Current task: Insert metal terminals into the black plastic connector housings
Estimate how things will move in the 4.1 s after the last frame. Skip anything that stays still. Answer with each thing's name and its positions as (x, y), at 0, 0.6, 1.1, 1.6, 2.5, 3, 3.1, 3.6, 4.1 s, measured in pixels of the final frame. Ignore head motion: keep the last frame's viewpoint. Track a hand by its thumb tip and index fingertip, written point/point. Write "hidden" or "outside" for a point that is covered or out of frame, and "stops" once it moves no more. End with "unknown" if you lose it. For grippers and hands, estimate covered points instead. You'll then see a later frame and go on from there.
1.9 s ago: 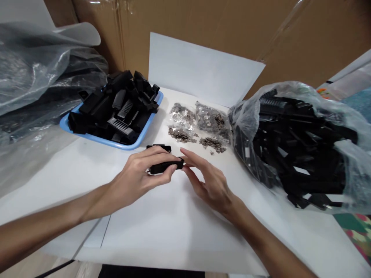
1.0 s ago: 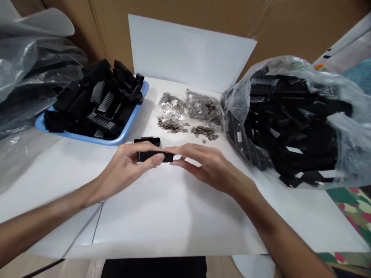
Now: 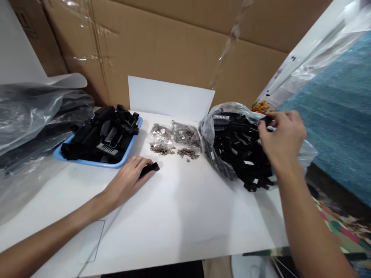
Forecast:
black plastic connector housing: (149, 169) (152, 177) (152, 177) (156, 185) (156, 174) (162, 185) (162, 187) (162, 185) (162, 189)
small metal terminal: hidden hidden hidden (186, 160) (162, 190) (171, 175) (169, 177) (171, 180) hidden
left hand: (155, 171)/(153, 166) (160, 169)/(157, 179) (157, 167)/(162, 178) (164, 174)/(169, 184) (159, 172)/(158, 171) (168, 178)/(169, 188) (169, 179)/(170, 191) (166, 175)/(166, 188) (155, 165)/(144, 176)
right hand: (260, 121)/(258, 119) (165, 186)/(163, 185) (190, 162)/(191, 164) (186, 160)/(189, 162) (168, 190)/(164, 190) (175, 178)/(170, 178) (176, 179)/(168, 179) (170, 187)/(168, 175) (170, 189)/(169, 171)

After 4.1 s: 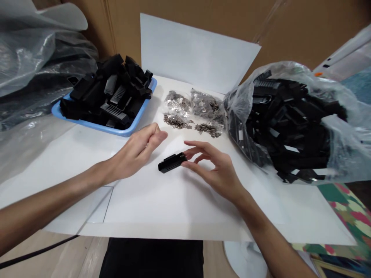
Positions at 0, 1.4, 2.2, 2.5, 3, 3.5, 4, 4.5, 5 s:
left hand: (167, 132)/(153, 145) (169, 124)/(159, 146) (168, 126)/(166, 150) (174, 148)/(174, 156) (179, 167)/(181, 144) (181, 168)/(192, 153) (180, 167)/(194, 146) (182, 164)/(197, 151) (182, 164)/(194, 153)
right hand: (183, 163)/(184, 143) (187, 161)/(189, 143) (186, 162)/(190, 143) (187, 162)/(190, 144) (188, 159)/(193, 143) (186, 160)/(191, 143) (186, 161)/(188, 141) (188, 159)/(187, 137) (189, 160)/(189, 137)

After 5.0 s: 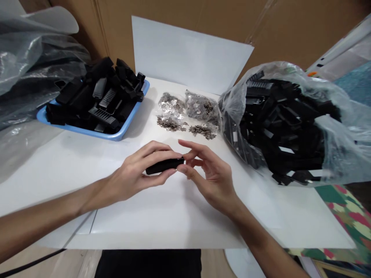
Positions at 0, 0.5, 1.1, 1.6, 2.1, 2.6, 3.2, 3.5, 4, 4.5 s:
black plastic connector housing: (165, 165) (165, 165) (166, 163) (165, 164) (163, 166) (163, 164) (157, 149) (159, 151) (157, 156) (152, 155)
left hand: (172, 170)/(184, 159) (172, 170)/(183, 160) (171, 169)/(185, 161) (169, 171)/(182, 163) (168, 172)/(180, 165) (167, 170)/(183, 164) (165, 145)/(169, 137) (170, 149)/(174, 141) (166, 158)/(176, 155) (163, 161)/(168, 150)
right hand: (179, 166)/(179, 142) (178, 166)/(177, 144) (179, 166)/(178, 140) (178, 168)/(179, 138) (176, 169)/(175, 142) (176, 169)/(177, 138) (175, 160)/(171, 141) (179, 158)/(172, 146) (181, 162)/(174, 158) (168, 141)/(162, 131)

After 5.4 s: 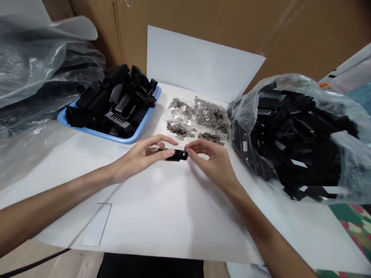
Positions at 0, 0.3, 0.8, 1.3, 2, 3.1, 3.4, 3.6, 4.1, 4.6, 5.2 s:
black plastic connector housing: (173, 154) (166, 152) (168, 160) (168, 159) (164, 159) (165, 157) (165, 157) (166, 156) (163, 147) (167, 152) (236, 112)
small metal terminal: (185, 148) (188, 148) (179, 159) (179, 155) (174, 154) hidden hidden hidden hidden hidden hidden
left hand: (177, 151)/(176, 145) (176, 151)/(170, 149) (177, 166)/(176, 157) (175, 165)/(171, 159) (173, 163)/(173, 156) (173, 163)/(185, 156) (170, 165)/(186, 157) (171, 165)/(186, 158) (175, 142)/(177, 147) (177, 150)/(178, 155) (138, 124)/(141, 119)
right hand: (186, 150)/(186, 151) (189, 151)/(188, 147) (183, 157)/(186, 151) (181, 155)/(181, 155) (177, 164)/(172, 155) (179, 160)/(176, 153) (179, 162)/(176, 155) (178, 160)/(175, 155) (179, 154)/(174, 141) (188, 157)/(177, 153) (252, 126)/(257, 114)

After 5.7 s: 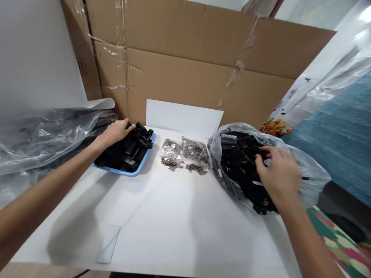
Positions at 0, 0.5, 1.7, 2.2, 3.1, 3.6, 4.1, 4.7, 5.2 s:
black plastic connector housing: (263, 154) (253, 155) hidden hidden hidden hidden hidden hidden hidden
black plastic connector housing: hidden (127, 127) (172, 194) (169, 194) (169, 192) stops
small glossy rectangular strip: hidden hidden (109, 237) (139, 215) (170, 192) (171, 191) (172, 189) hidden hidden
small metal terminal: hidden hidden hidden hidden hidden hidden (194, 170) (183, 182) (178, 185)
left hand: (135, 126)/(131, 126) (133, 127)/(132, 124) (178, 197)/(182, 192) (171, 200)/(169, 191) (174, 199)/(167, 193) (175, 197)/(167, 193) (173, 193)/(175, 186) (173, 180)/(178, 187) (175, 182)/(176, 192)
right hand: (258, 154)/(255, 150) (245, 153)/(249, 146) (121, 242)/(106, 239) (178, 189)/(177, 186) (170, 195)/(169, 189) (169, 194)/(170, 190) (193, 171)/(193, 171) (185, 183)/(183, 182) (180, 186)/(178, 189)

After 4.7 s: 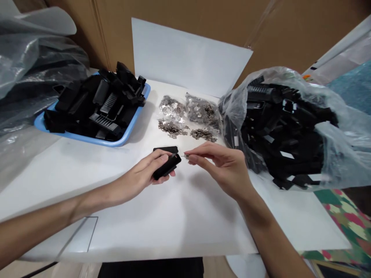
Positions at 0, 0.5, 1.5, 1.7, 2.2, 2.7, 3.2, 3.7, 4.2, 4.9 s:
black plastic connector housing: (167, 166) (167, 168) (167, 166) (168, 165) (167, 163) (159, 157) (166, 160) (166, 161) (162, 163) (163, 162)
small metal terminal: (185, 156) (176, 159) (179, 166) hidden hidden hidden hidden hidden hidden hidden
small metal terminal: hidden hidden hidden hidden hidden hidden hidden (176, 140) (179, 150) (177, 157)
left hand: (170, 154)/(175, 161) (173, 156)/(173, 168) (171, 173)/(183, 167) (169, 174)/(183, 168) (167, 171)/(180, 168) (168, 151)/(174, 156) (172, 155)/(175, 142) (173, 155)/(159, 157) (175, 167)/(173, 159) (166, 169)/(169, 158)
right hand: (188, 157)/(185, 156) (179, 161)/(177, 165) (178, 170)/(173, 162) (177, 171)/(174, 164) (176, 169)/(175, 165) (180, 163)/(170, 153) (178, 147)/(171, 136) (181, 150)/(174, 141) (181, 151)/(177, 144) (181, 159)/(178, 161)

